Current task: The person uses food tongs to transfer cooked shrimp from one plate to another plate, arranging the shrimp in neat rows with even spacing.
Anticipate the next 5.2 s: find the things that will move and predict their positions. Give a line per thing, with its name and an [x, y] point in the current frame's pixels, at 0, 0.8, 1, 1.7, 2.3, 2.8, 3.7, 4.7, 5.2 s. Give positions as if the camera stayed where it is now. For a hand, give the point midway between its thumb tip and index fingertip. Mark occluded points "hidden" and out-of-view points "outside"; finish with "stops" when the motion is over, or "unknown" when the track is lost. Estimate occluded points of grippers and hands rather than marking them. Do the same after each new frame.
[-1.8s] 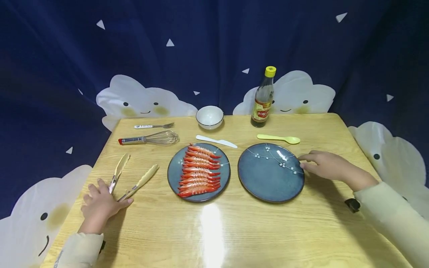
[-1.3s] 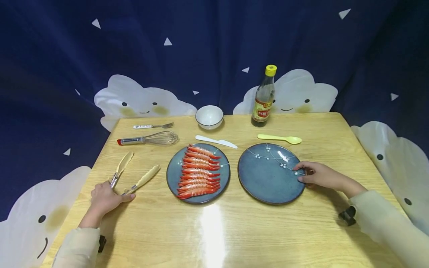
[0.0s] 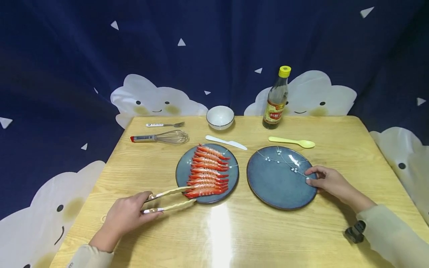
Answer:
cream-tipped food tongs: [164, 201] [168, 200] [175, 192] [232, 153] [249, 155] [249, 154] [176, 190] [176, 188] [210, 165]
red cooked shrimp: [205, 192] [207, 192] [215, 181] [266, 147] [278, 156] stops
red cooked shrimp: [207, 186] [207, 186] [207, 186] [207, 186] [207, 186] [207, 186] [207, 186] [211, 184] [237, 160]
left hand: [157, 208] [158, 210] [163, 204] [218, 165] [236, 162] [235, 160] [162, 196] [161, 196] [195, 176]

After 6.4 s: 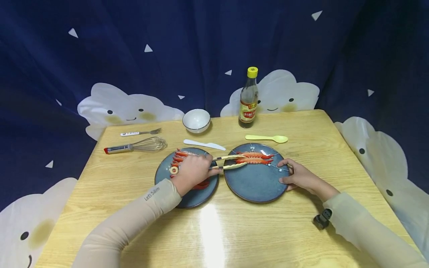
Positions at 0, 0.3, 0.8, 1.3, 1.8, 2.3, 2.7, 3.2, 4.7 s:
cream-tipped food tongs: [225, 162] [225, 163] [199, 164] [159, 191] [153, 192] [153, 194] [170, 175] [220, 162] [229, 169]
red cooked shrimp: [199, 187] [199, 187] [199, 187] [199, 187] [199, 187] [187, 188] [202, 166] [254, 156] [255, 166]
left hand: [215, 168] [216, 169] [187, 171] [145, 200] [141, 200] [139, 201] [156, 187] [209, 173] [218, 179]

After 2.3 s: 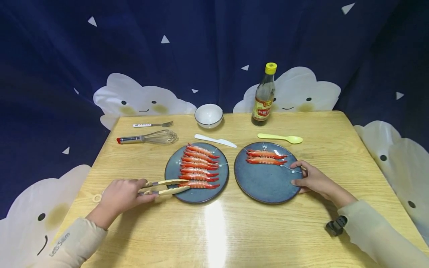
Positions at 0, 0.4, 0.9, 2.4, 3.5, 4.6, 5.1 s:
cream-tipped food tongs: [163, 188] [181, 170] [232, 160] [240, 167] [160, 181] [167, 179] [167, 179]
red cooked shrimp: [200, 185] [216, 164] [268, 157] [267, 166] stops
red cooked shrimp: [199, 178] [199, 178] [199, 178] [199, 178] [199, 178] [205, 179] [209, 175]
left hand: [150, 194] [167, 181] [220, 171] [229, 177] [146, 189] [155, 186] [153, 187]

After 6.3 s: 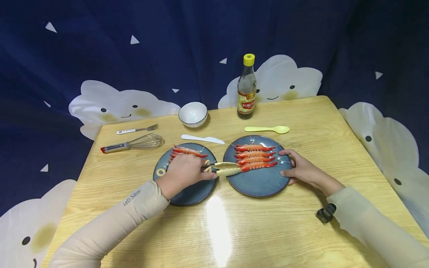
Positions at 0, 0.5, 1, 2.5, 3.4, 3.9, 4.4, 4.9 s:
cream-tipped food tongs: [221, 169] [220, 164] [185, 170] [158, 177] [166, 177] [221, 174] [230, 175] [229, 175]
red cooked shrimp: [185, 174] [185, 174] [185, 174] [185, 174] [198, 171] [253, 168] [256, 170] [258, 170]
left hand: [209, 175] [207, 174] [170, 178] [144, 187] [153, 186] [207, 184] [218, 184] [219, 183]

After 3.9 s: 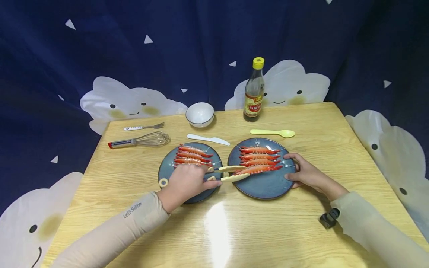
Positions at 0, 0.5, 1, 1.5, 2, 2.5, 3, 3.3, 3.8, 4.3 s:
cream-tipped food tongs: [227, 173] [235, 175] [234, 175] [242, 179] [240, 175] [187, 167] [161, 172] [160, 173] [162, 177] [197, 175]
red cooked shrimp: [191, 165] [191, 165] [191, 165] [191, 165] [191, 165] [191, 165] [191, 165] [192, 167] [196, 168] [230, 168]
left hand: [212, 182] [223, 183] [224, 183] [229, 184] [224, 182] [172, 177] [148, 183] [149, 184] [149, 186] [183, 185]

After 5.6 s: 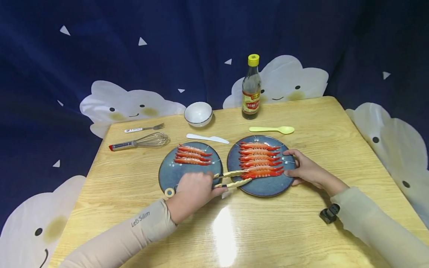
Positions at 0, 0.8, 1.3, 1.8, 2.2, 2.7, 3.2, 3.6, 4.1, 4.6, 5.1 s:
cream-tipped food tongs: [230, 179] [200, 169] [168, 172] [165, 171] [165, 169] [167, 173] [195, 173] [223, 180] [234, 183] [234, 184] [206, 167]
red cooked shrimp: [192, 162] [192, 162] [192, 162] [194, 168] [194, 169] [197, 166] [224, 164] [252, 176] [261, 179] stops
left hand: [218, 189] [189, 181] [157, 185] [154, 181] [154, 179] [155, 182] [182, 186] [210, 190] [223, 193] [223, 195] [195, 177]

